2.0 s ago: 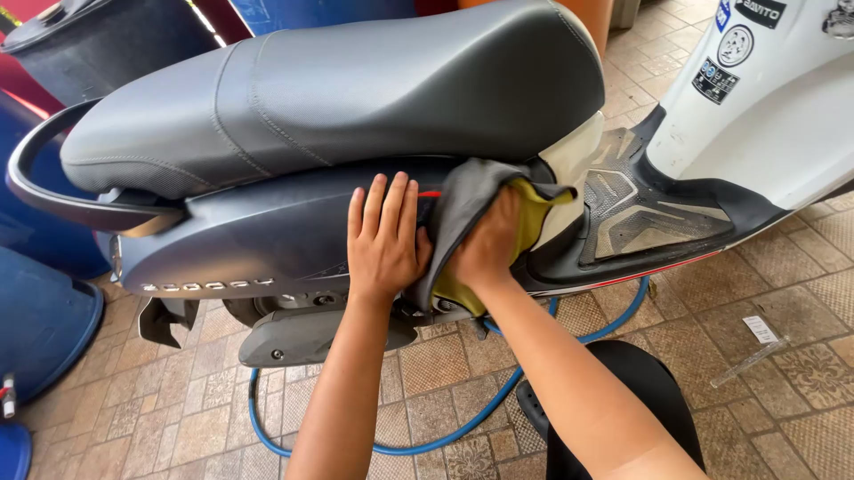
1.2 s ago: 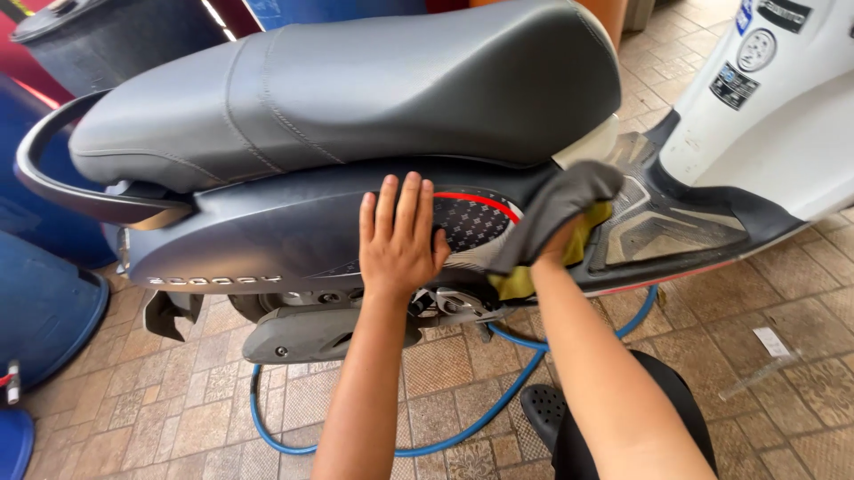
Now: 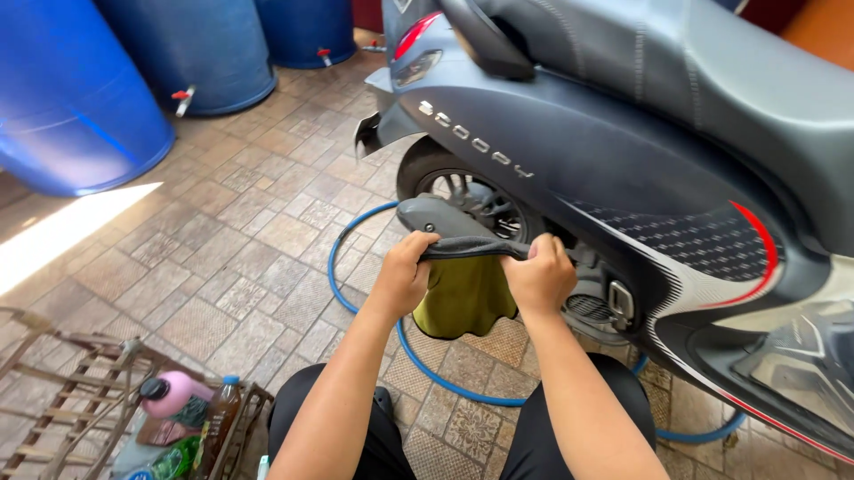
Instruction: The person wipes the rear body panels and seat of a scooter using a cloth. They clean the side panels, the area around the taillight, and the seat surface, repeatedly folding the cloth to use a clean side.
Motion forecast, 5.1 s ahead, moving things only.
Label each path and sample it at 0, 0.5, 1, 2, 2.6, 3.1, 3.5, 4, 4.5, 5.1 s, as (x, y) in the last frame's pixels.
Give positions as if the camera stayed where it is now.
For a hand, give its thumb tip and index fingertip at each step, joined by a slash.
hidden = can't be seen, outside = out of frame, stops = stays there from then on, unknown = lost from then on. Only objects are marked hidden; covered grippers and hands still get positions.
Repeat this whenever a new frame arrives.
gray and yellow microfiber cloth: (466, 283) (426, 259) (445, 287) (452, 300) (474, 239) (602, 165) (501, 112) (517, 110) (504, 118) (459, 91)
left hand: (424, 260)/(439, 237) (354, 236)/(363, 229) (412, 262)/(419, 247) (446, 277)/(436, 269) (445, 229)/(441, 202) (453, 124)/(426, 93) (429, 123)/(406, 94) (427, 120)/(398, 92) (426, 122)/(398, 95) (417, 126)/(399, 95)
right hand: (507, 249)/(528, 259) (481, 253)/(472, 245) (476, 250)/(471, 252) (463, 278)/(454, 268) (515, 228)/(509, 216) (541, 169)/(545, 122) (453, 132)/(435, 91) (470, 130)/(456, 85) (460, 137)/(441, 97) (425, 108)/(406, 63)

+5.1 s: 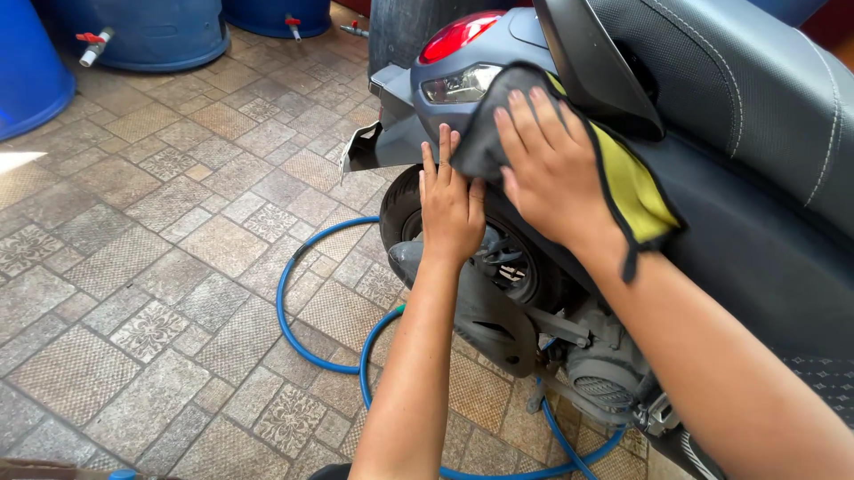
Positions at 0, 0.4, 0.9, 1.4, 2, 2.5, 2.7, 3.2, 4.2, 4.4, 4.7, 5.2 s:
gray and yellow microfiber cloth: (567, 163) (627, 236) (591, 231) (551, 193) (609, 260) (626, 304) (620, 292) (607, 276) (516, 98) (542, 141) (675, 230) (616, 204)
left hand: (476, 180)/(461, 136) (483, 177)/(460, 132) (458, 192)/(464, 134) (458, 197)/(456, 135) (453, 195)/(455, 135) (448, 200)/(456, 134) (450, 201)/(458, 134) (454, 198)/(454, 134) (446, 191)/(443, 131) (449, 192)/(443, 131) (447, 189)/(452, 130) (447, 194)/(451, 131)
right hand: (505, 169)/(501, 108) (565, 230)/(554, 182) (531, 224)/(512, 182) (501, 196)/(484, 147) (552, 246)/(540, 205) (568, 276)/(546, 240) (559, 265)/(539, 228) (552, 255)/(539, 215) (456, 109)/(455, 67) (484, 146)/(481, 92) (614, 213)/(636, 160) (558, 179)/(570, 133)

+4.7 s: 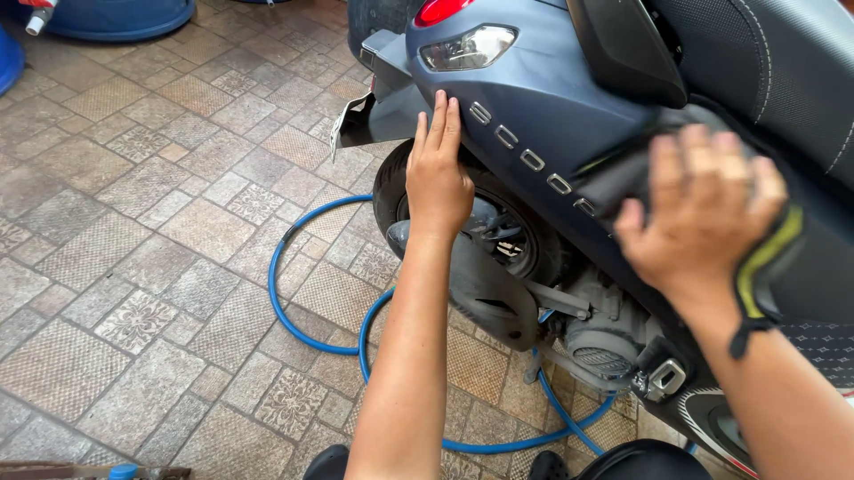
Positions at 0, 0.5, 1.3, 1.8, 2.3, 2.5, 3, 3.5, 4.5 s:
gray and yellow microfiber cloth: (694, 207) (633, 179) (583, 139) (591, 185) (579, 219) (567, 196) (583, 227) (537, 131) (577, 197)
left hand: (447, 164)/(453, 99) (447, 169)/(452, 99) (443, 169)/(457, 98) (443, 163)/(457, 98) (440, 167)/(441, 99) (439, 167)/(443, 98) (435, 169)/(447, 100) (443, 162)/(439, 96) (567, 171)/(544, 148)
right hand: (628, 189)/(657, 132) (570, 152)/(587, 102) (520, 150)/(520, 80) (555, 171)/(554, 118) (528, 203)/(505, 160) (517, 182)/(498, 141) (531, 205)/(511, 165) (477, 130)/(461, 80) (617, 268)/(621, 231)

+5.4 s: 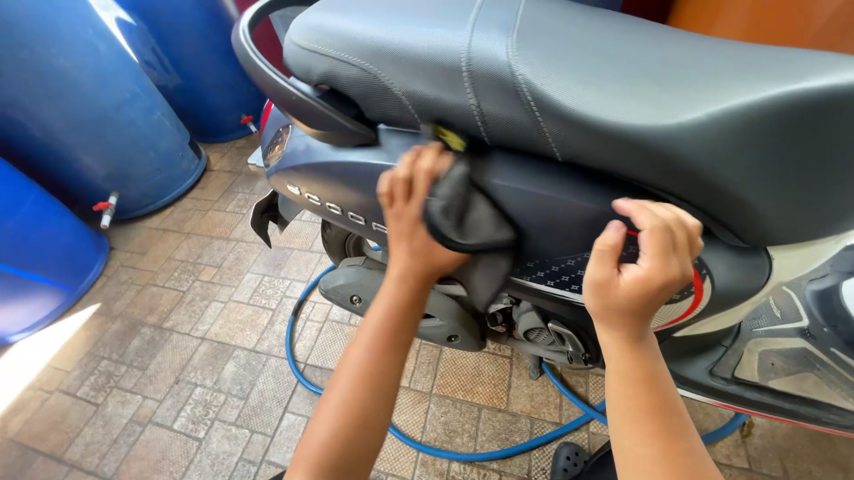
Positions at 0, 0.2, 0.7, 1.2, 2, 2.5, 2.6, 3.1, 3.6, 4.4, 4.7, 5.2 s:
gray and yellow microfiber cloth: (464, 216) (546, 227) (545, 226) (585, 248) (633, 275) (731, 298) (680, 294) (656, 306) (669, 307) (528, 232) (646, 229) (626, 239)
left hand: (480, 214)/(460, 154) (541, 232)/(548, 164) (539, 237)/(520, 166) (512, 234)/(513, 167) (519, 230)/(515, 167) (606, 266)/(616, 210) (607, 268)/(616, 213) (602, 266)/(611, 210) (596, 265)/(594, 203) (494, 228)/(481, 159) (490, 221)/(477, 155) (435, 208)/(414, 150)
right hand: (616, 218)/(613, 201) (580, 214)/(597, 191) (651, 219)/(645, 209) (582, 221)/(623, 182) (646, 258)/(680, 219) (721, 267)/(791, 255) (666, 276)/(738, 259) (649, 283)/(698, 273) (680, 284)/(715, 271) (505, 251)/(517, 221) (594, 237)/(633, 216) (581, 237)/(631, 205)

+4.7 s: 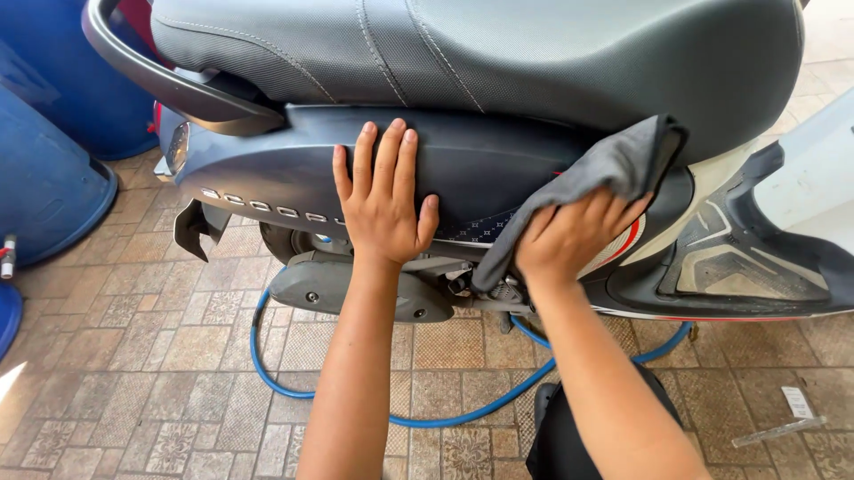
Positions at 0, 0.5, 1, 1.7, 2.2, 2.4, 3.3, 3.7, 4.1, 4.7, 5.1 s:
gray and yellow microfiber cloth: (587, 184) (570, 196) (493, 210) (483, 185) (438, 181) (537, 189) (564, 233) (610, 239) (621, 264) (559, 296) (653, 235)
left hand: (438, 196)/(414, 130) (380, 191)/(348, 132) (371, 194)/(330, 134) (365, 192)/(330, 134) (366, 192)/(330, 134) (367, 192)/(326, 133) (534, 218)/(551, 168) (555, 227)/(591, 184) (579, 246)/(616, 207) (581, 243)/(609, 191) (582, 244)/(608, 191)
right hand: (540, 199)/(574, 172) (528, 200)/(571, 162) (451, 222)/(471, 194) (451, 198)/(476, 146) (412, 193)/(422, 131) (504, 201)/(553, 151) (535, 244)/(564, 210) (595, 235)/(625, 219) (640, 240)/(644, 232) (619, 252)/(647, 235) (659, 205)/(699, 184)

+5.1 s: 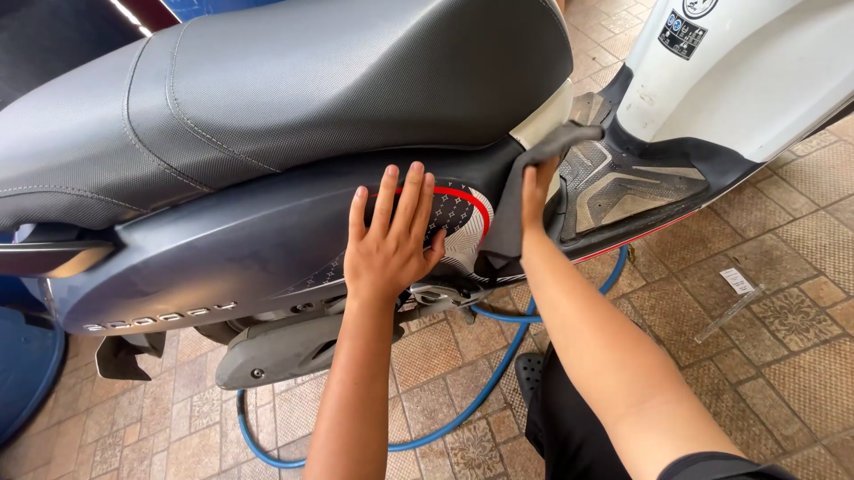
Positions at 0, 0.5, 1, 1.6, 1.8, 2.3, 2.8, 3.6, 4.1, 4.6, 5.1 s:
gray and yellow microfiber cloth: (527, 187) (528, 169) (506, 182) (479, 192) (460, 191) (279, 203) (320, 211) (315, 211) (219, 233) (147, 264) (54, 257)
left hand: (438, 223)/(431, 172) (431, 223)/(432, 171) (424, 224)/(426, 176) (220, 253)/(144, 216) (227, 246)/(155, 203) (196, 250)/(150, 204) (197, 247)/(148, 201) (201, 250)/(143, 206) (151, 294)/(89, 282) (132, 305)/(79, 304) (130, 306)/(73, 311)
right hand: (521, 159)/(545, 129) (507, 169)/(531, 137) (492, 175)/(514, 145) (467, 185)/(475, 155) (436, 189)/(444, 162) (218, 226)/(209, 203) (275, 215)/(269, 178) (281, 249)/(290, 210) (194, 260)/(116, 222) (125, 291)/(66, 276) (54, 294)/(0, 272)

